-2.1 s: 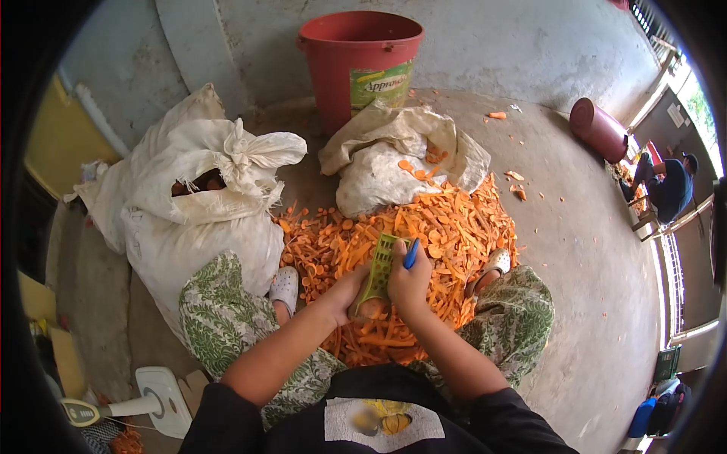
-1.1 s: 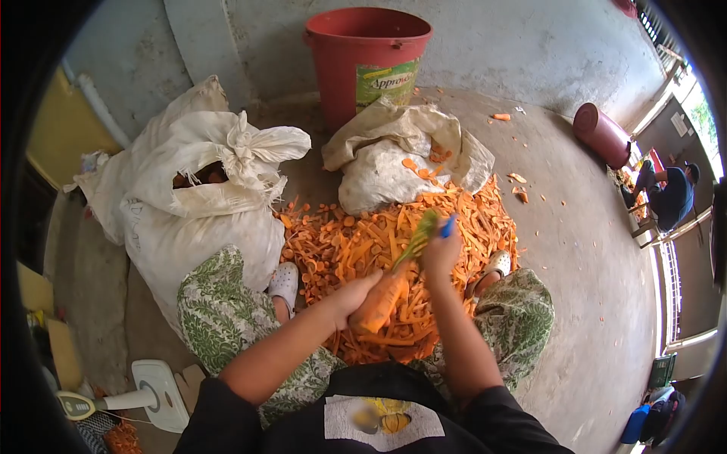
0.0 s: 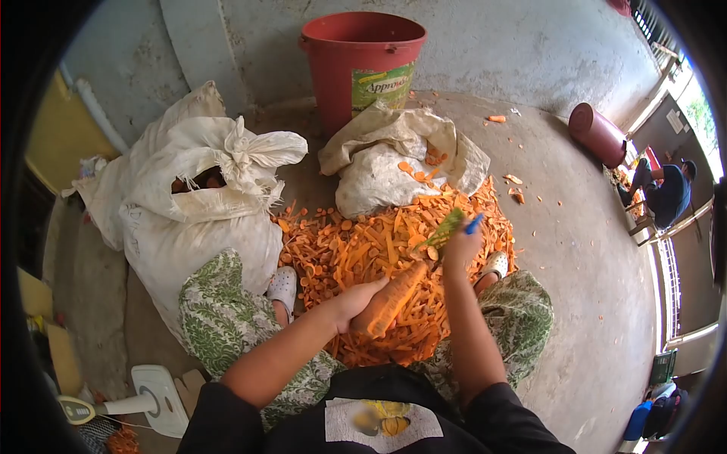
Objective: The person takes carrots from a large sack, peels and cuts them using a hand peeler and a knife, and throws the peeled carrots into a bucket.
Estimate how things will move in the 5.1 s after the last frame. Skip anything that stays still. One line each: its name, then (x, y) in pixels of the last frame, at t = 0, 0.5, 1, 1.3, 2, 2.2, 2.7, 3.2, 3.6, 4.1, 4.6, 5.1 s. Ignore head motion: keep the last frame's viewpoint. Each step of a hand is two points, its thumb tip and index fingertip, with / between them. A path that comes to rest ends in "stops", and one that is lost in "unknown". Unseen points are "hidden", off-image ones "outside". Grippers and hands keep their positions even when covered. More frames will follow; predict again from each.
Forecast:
large orange carrot: (391, 300) (380, 307) (374, 311) (381, 296) (375, 314) (395, 303) (390, 300) (385, 310) (376, 268) (373, 290) (372, 265) (356, 254)
green hand peeler: (443, 232) (399, 254) (387, 265) (449, 230) (380, 277) (458, 232) (436, 236) (408, 253) (427, 271) (410, 296) (391, 289) (394, 298)
blue-handled knife: (475, 222) (430, 234) (417, 244) (483, 225) (409, 261) (491, 224) (469, 226) (442, 236) (434, 237) (403, 260) (414, 237) (388, 261)
left hand: (385, 278)/(400, 296) (378, 275)/(393, 290) (380, 273)/(393, 290) (384, 277)/(396, 295) (380, 272)/(396, 289) (388, 277)/(401, 299) (387, 273)/(404, 294) (390, 279)/(404, 294) (383, 288)/(375, 269) (383, 306)/(382, 282) (361, 278)/(362, 251) (361, 277)/(357, 252)
right hand: (466, 217)/(457, 222) (423, 230)/(423, 232) (409, 244)/(412, 242) (466, 218)/(457, 224) (402, 260)/(401, 250) (482, 219)/(476, 224) (458, 220)/(450, 228) (432, 230)/(432, 232) (428, 242)/(426, 246) (403, 273)/(410, 276) (393, 247)/(387, 251) (388, 268)/(397, 271)

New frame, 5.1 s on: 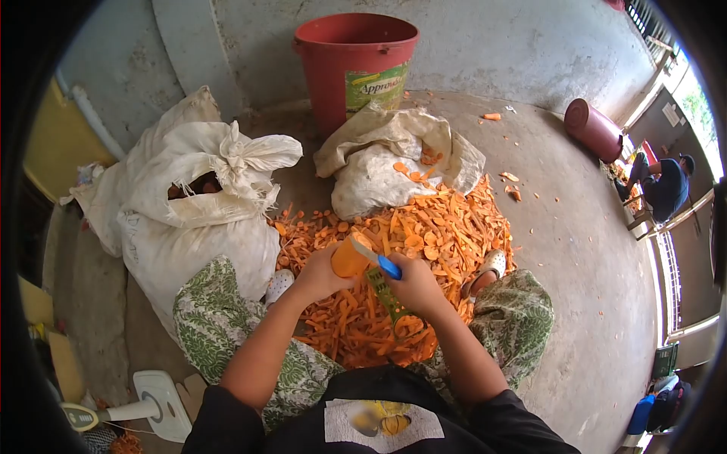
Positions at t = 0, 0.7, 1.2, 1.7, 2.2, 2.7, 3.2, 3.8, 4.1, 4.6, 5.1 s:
large orange carrot: (351, 257) (360, 271) (371, 297) (317, 269) (400, 13) hidden hidden hidden hidden hidden hidden
green hand peeler: (390, 300) (396, 306) (405, 293) (394, 320) (429, 317) (566, 344) (558, 336) (556, 340) (557, 339) (557, 339) (528, 305)
blue-handled knife: (383, 262) (385, 273) (401, 263) (375, 292) (408, 276) (586, 311) (582, 302) (579, 303) (579, 304) (579, 305) (553, 273)
left hand: (356, 279)/(352, 254) (363, 297)/(365, 276) (362, 317)/(372, 292) (286, 275)/(294, 259) (252, 99)/(260, 64) (181, 332)/(174, 316) (230, 272)/(223, 255) (227, 269)/(214, 274) (222, 253)/(208, 258) (207, 218)/(205, 220) (201, 211)/(193, 197)
right hand: (383, 269)/(392, 272) (396, 279)/(401, 279) (401, 272)/(407, 278) (387, 301)/(396, 307) (423, 294)/(424, 291) (573, 311)/(563, 316) (566, 305)/(555, 309) (565, 306)/(553, 311) (565, 308)/(553, 311) (565, 308)/(555, 309) (536, 276)/(529, 287)

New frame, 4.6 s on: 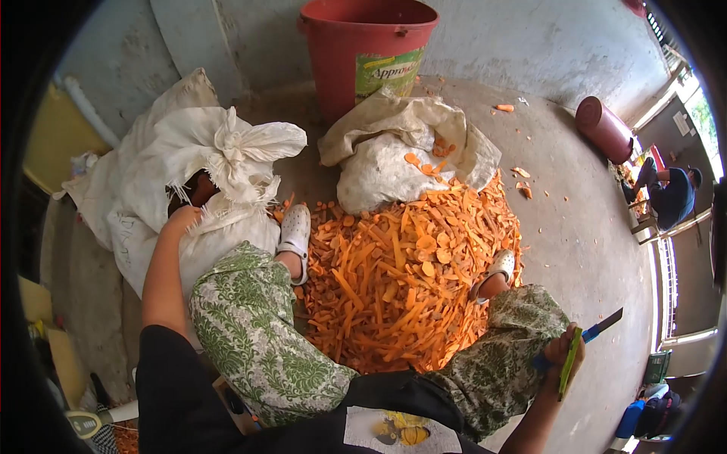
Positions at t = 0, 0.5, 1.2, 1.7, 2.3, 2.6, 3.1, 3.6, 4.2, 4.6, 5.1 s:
green hand peeler: (569, 362) (546, 327) (534, 315) (534, 319) (535, 326) (503, 292) (416, 283) (437, 253) (453, 254) (434, 266) (404, 291)
blue-handled knife: (594, 330) (574, 297) (562, 279) (563, 285) (567, 292) (554, 260) (458, 255) (467, 231) (496, 243) (481, 248) (441, 263)
large orange carrot: hidden hidden hidden hidden (193, 173) (327, 215) (396, 290) (416, 328) (401, 297) (389, 286) (390, 293)
left hand: (202, 215)/(201, 216) (197, 204)/(188, 189) (217, 200)/(223, 186) (201, 190)/(201, 175) (177, 172)/(199, 187) (309, 201)/(350, 227) (390, 275)/(414, 285) (404, 302)/(419, 316) (393, 284)/(409, 294) (386, 269)/(406, 278) (385, 279)/(407, 285)
right hand: (580, 332)/(571, 332) (556, 297)/(549, 308) (541, 283)/(535, 293) (543, 288)/(537, 295) (546, 294)/(538, 302) (526, 252)/(509, 255) (440, 250)/(434, 266) (458, 229)/(456, 239) (486, 228)/(474, 243) (461, 238)/(450, 253) (427, 255)/(422, 270)

